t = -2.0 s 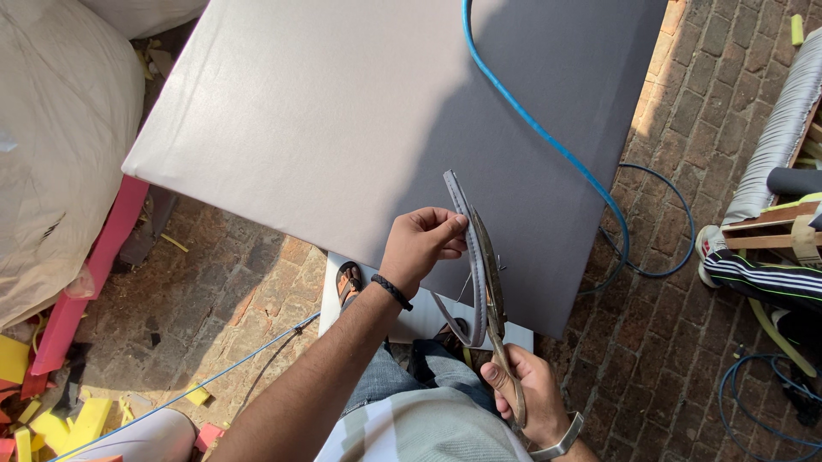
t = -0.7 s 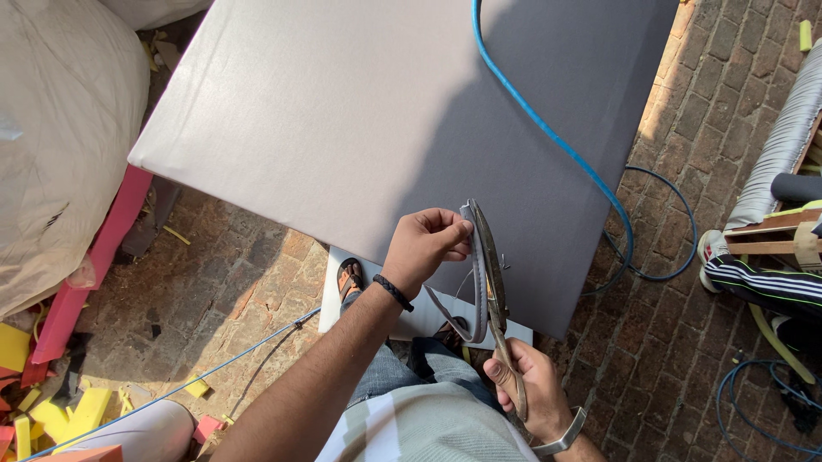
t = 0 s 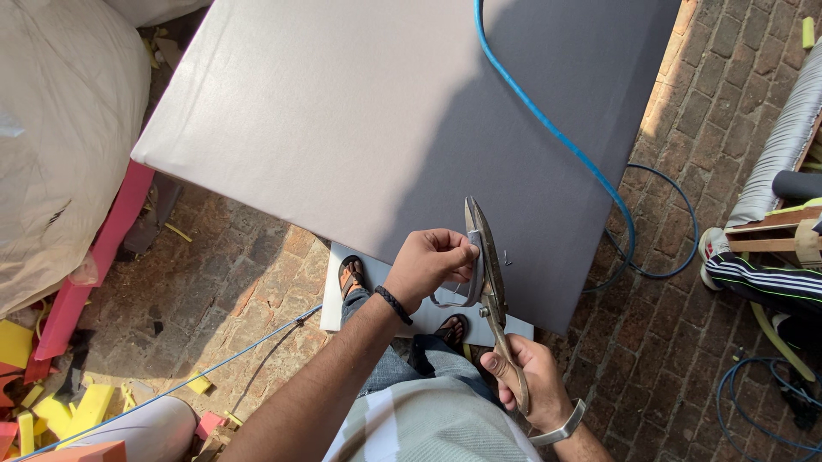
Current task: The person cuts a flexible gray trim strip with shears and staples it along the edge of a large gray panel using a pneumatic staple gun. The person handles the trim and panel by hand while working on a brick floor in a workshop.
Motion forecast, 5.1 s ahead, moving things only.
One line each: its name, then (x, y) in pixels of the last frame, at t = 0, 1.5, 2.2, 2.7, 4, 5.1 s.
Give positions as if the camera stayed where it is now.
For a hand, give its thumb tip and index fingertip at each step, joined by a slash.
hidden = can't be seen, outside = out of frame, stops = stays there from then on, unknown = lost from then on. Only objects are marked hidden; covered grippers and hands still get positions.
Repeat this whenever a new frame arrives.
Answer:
gray trim strip: (473, 289) (247, 142) (326, 50) (201, 59) outside outside
large metal shears: (493, 302) (430, 186) (430, 186) (430, 186) hidden hidden
blue air hose: (557, 133) (557, 133) (557, 133) (557, 133) (557, 133) outside
left hand: (472, 247)/(472, 253) (365, 139)/(375, 114) (285, 97)/(295, 106) (176, 81)/(178, 103) outside outside
right hand: (487, 350)/(493, 367) (379, 137)/(375, 125) (352, 126)/(342, 153) outside/(260, 8) outside outside

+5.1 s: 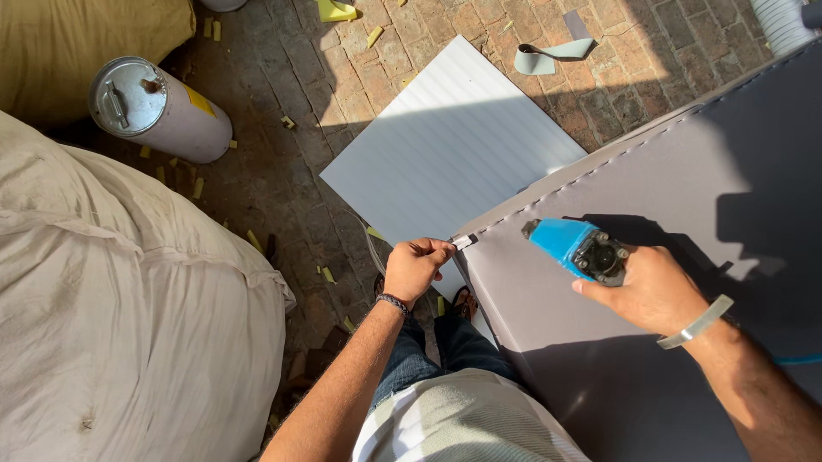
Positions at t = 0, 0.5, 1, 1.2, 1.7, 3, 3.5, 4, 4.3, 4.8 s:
gray trim strip: (460, 243) (462, 244) (384, 258) (384, 260) (474, 247) (482, 242) stops
blue pneumatic staple gun: (584, 252) (530, 247) (532, 237) (530, 245) (557, 248) (454, 293) (447, 294) (438, 290) (452, 284) (456, 279)
blue air hose: (799, 361) (755, 249) (772, 276) (779, 286) (707, 369) (617, 440) (620, 445) (598, 443) (598, 440) (611, 456)
left hand: (450, 246)/(453, 248) (467, 249)/(464, 252) (465, 253)/(464, 255) (464, 253)/(463, 257) (472, 248)/(468, 252) (464, 246)/(466, 246) (465, 252)/(460, 252) (466, 249)/(471, 251) stops
right hand: (579, 288)/(600, 281) (550, 270)/(545, 249) (548, 272)/(565, 263) (554, 272)/(567, 262) (551, 290)/(568, 291) (415, 284)/(411, 292) (413, 286)/(414, 299) (405, 281)/(410, 293) (416, 280)/(427, 292) (423, 281)/(444, 285)

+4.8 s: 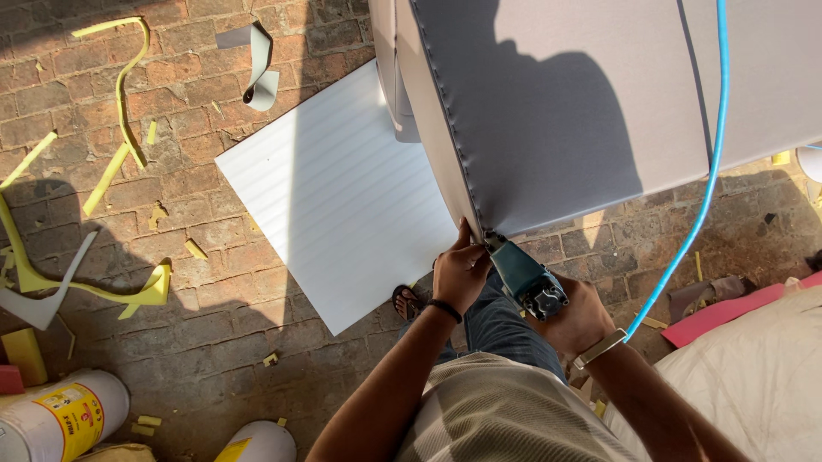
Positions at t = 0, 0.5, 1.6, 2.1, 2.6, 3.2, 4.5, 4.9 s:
gray trim strip: (487, 237) (492, 240) (465, 273) (407, 250) (444, 191) (420, 77) (425, 85) (422, 83)
blue pneumatic staple gun: (529, 281) (555, 262) (540, 249) (551, 243) (567, 163) (501, 23) outside outside
blue air hose: (713, 177) (700, 164) (697, 176) (701, 159) outside outside outside outside
left hand: (490, 254)/(490, 253) (473, 235)/(478, 238) (462, 200)/(460, 216) (413, 170)/(409, 176) (371, 96)/(368, 85) outside outside/(384, 2) outside
right hand: (526, 313)/(532, 293) (543, 296)/(557, 289) (531, 282)/(529, 271) (540, 275)/(553, 278) (547, 193)/(573, 199) (492, 56)/(513, 46) outside outside

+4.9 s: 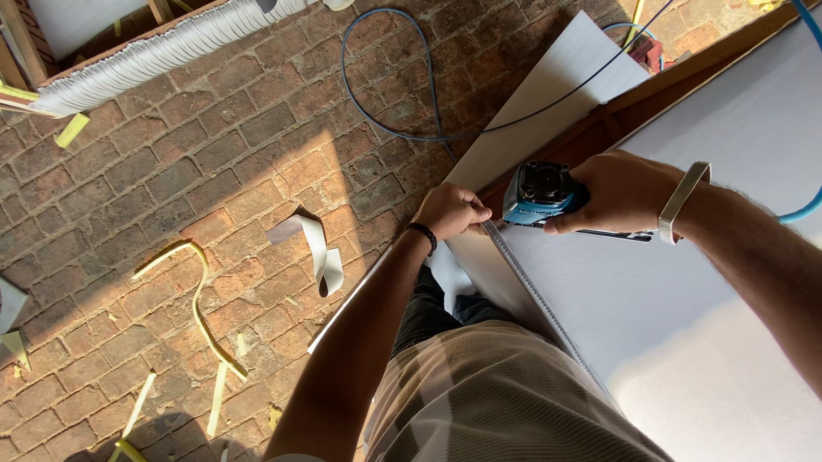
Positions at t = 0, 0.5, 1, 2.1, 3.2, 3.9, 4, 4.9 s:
gray trim strip: (542, 305) (548, 314) (562, 323) (573, 335) (515, 276) (526, 263) (535, 277) (523, 318)
blue pneumatic staple gun: (546, 196) (546, 203) (552, 193) (545, 203) (594, 196) (589, 190) (593, 193) (568, 258)
blue air hose: (801, 212) (802, 200) hidden (797, 128) outside (808, 243) outside outside
left hand: (489, 212)/(484, 214) (493, 228)/(489, 227) (511, 243)/(513, 242) (476, 225)/(484, 222) (493, 203)/(485, 176) (560, 305)/(523, 254) (577, 328)/(533, 276) (568, 391)/(555, 370)
right hand: (548, 235)/(561, 216) (544, 237)/(558, 225) (540, 213)/(559, 213) (536, 220)/(554, 219) (589, 235)/(627, 236) (585, 230)/(621, 227) (585, 231)/(618, 228) (572, 291)/(579, 276)

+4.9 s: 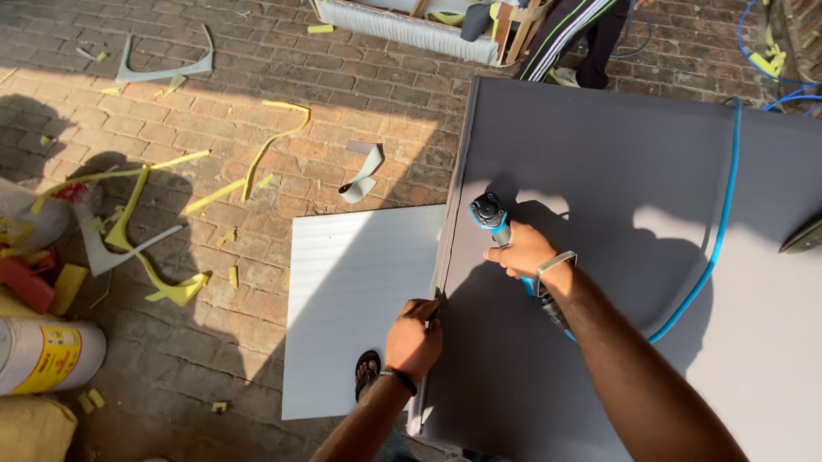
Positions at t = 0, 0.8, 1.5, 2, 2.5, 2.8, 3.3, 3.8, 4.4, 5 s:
gray trim strip: (444, 250) (441, 219) (452, 229) (448, 238) (447, 239) (445, 240) (446, 237) (449, 235) stops
blue pneumatic staple gun: (498, 228) (492, 320) (471, 330) (469, 329) (464, 334) (466, 331) (466, 334) (460, 342) (506, 300) (480, 310)
blue air hose: (727, 212) (689, 308) (662, 309) (659, 313) (660, 314) (662, 313) (659, 309) (661, 311) (695, 305) (663, 293)
left hand: (434, 322)/(437, 303) (414, 352)/(411, 348) (429, 347)/(427, 337) (428, 343)/(430, 337) (425, 346)/(424, 338) (433, 361)/(422, 355) (421, 356)/(417, 351) (422, 355)/(421, 352) (447, 330)/(437, 325) (434, 320)/(432, 317)
right hand: (485, 252)/(497, 249) (502, 354)/(506, 340) (487, 363)/(502, 361) (482, 359)/(501, 359) (478, 364)/(479, 360) (478, 366)/(482, 360) (482, 370)/(476, 362) (478, 374)/(476, 368) (514, 333)/(522, 330) (491, 343)/(501, 339)

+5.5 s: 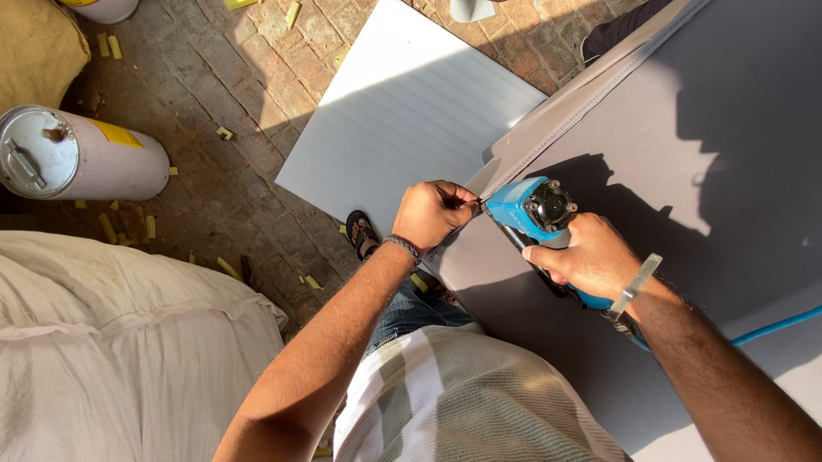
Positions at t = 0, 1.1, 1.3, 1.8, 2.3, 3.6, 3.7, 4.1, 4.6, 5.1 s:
gray trim strip: (559, 131) (568, 139) (565, 142) (558, 148) (557, 155) (575, 184) (576, 190) (559, 187) (557, 190) (565, 187)
blue pneumatic staple gun: (537, 218) (555, 217) (555, 215) (589, 210) (583, 204) (621, 234) (619, 244) (606, 225) (597, 219) (611, 217)
blue air hose: (777, 325) (793, 331) (795, 332) (807, 351) (813, 339) outside outside outside (816, 373) outside
left hand: (473, 210)/(472, 201) (492, 202)/(495, 197) (492, 202)/(495, 196) (503, 189)/(502, 186) (506, 195)/(509, 191) (543, 210)/(542, 209) (546, 208)/(544, 205) (536, 199)/(536, 201) (534, 199)/(539, 198) (542, 198)/(545, 192)
right hand: (531, 257)/(541, 264) (549, 258)/(560, 261) (549, 257)/(554, 254) (572, 246)/(584, 252) (572, 249)/(583, 255) (601, 263)/(619, 271) (600, 271)/(616, 279) (598, 261)/(612, 259) (590, 259)/(614, 255) (603, 253)/(621, 252)

